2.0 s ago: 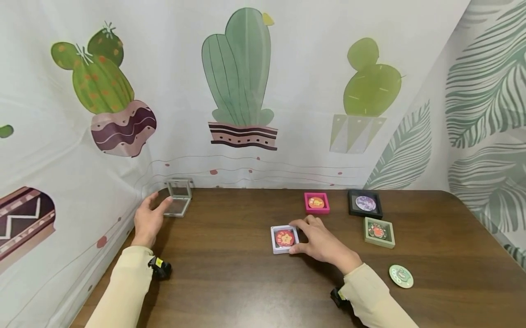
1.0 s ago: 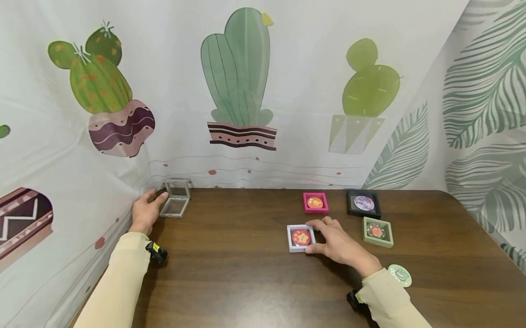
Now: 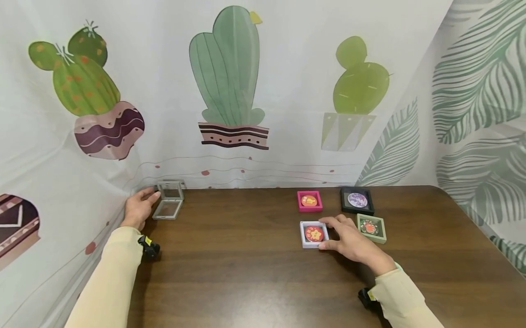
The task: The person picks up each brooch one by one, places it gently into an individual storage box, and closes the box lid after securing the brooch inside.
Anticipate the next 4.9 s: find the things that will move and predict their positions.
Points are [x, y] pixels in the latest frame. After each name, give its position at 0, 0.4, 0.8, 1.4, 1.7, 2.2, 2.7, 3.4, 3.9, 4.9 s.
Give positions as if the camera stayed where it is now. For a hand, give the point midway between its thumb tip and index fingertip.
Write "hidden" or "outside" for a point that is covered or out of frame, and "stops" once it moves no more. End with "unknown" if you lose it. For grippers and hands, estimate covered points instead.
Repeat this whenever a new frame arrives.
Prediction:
gray hinged storage box: [168, 200] [169, 200] [169, 201] [170, 203] [172, 204] [175, 206] [178, 209] [186, 212] [193, 215] [202, 220]
left hand: [151, 189] [156, 188] [161, 190] [161, 193] [159, 194] [162, 197] [164, 199] [173, 202] [179, 205] [187, 211]
right hand: [313, 232] [318, 231] [318, 232] [318, 232] [318, 232] [318, 231] [318, 229] [334, 238] [349, 251] [371, 261]

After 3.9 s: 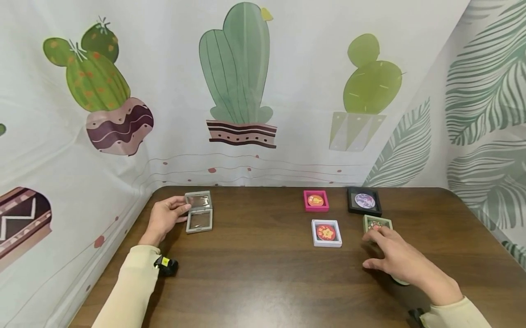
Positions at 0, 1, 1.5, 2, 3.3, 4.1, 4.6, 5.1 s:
gray hinged storage box: [199, 212] [208, 218] [213, 220] [215, 220] [223, 222] stops
round pale green brooch: [400, 276] [400, 276] [400, 276] [400, 273] hidden hidden hidden [372, 253]
left hand: [185, 202] [193, 208] [198, 211] [200, 212] [205, 216] [213, 228] [211, 232] [212, 233]
right hand: [356, 252] [379, 263] unknown

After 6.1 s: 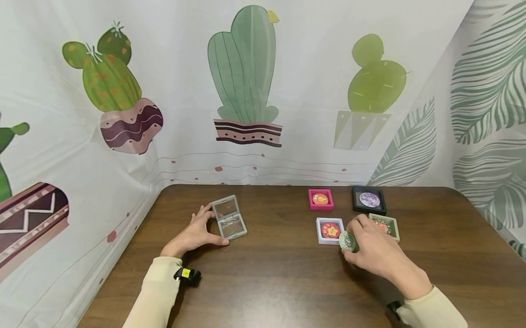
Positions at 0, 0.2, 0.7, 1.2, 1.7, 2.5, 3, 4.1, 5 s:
round pale green brooch: [348, 241] [347, 242] [341, 241] [333, 239] [322, 234] [313, 227] [314, 226] [315, 226] [310, 228]
right hand: [340, 242] [339, 242] [333, 240] [326, 239] [316, 234] [306, 227] [308, 225] [309, 225] [305, 229]

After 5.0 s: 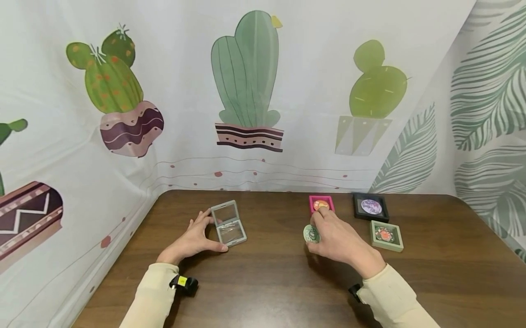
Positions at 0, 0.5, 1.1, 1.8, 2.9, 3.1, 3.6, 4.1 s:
round pale green brooch: [311, 234] [308, 231] [293, 229] [280, 223] [261, 221] [257, 219] [249, 220] [245, 220]
right hand: [307, 235] [302, 232] [287, 230] [276, 225] [255, 222] [252, 222] [244, 223] [240, 223]

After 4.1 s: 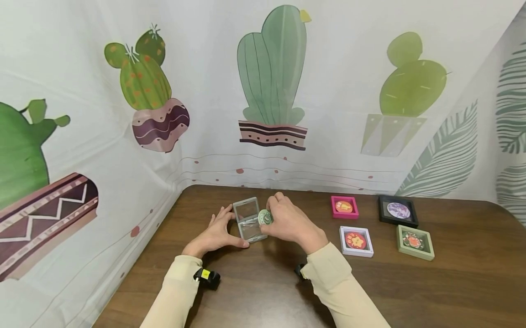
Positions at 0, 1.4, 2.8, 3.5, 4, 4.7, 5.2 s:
round pale green brooch: [265, 218] [256, 221] [252, 226] stops
right hand: [261, 220] [251, 221] [247, 223] [246, 223] [246, 224] [250, 207] [249, 207]

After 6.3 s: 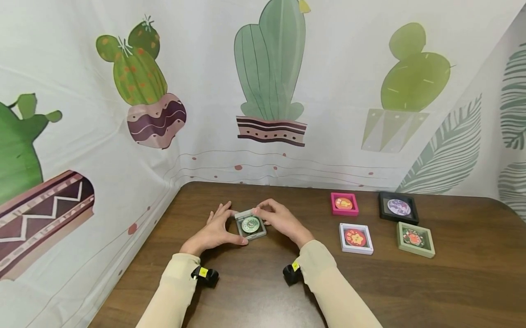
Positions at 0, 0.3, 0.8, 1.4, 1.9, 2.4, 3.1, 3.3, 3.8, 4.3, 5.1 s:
right hand: [249, 209] [249, 211] [250, 215] [251, 220] stops

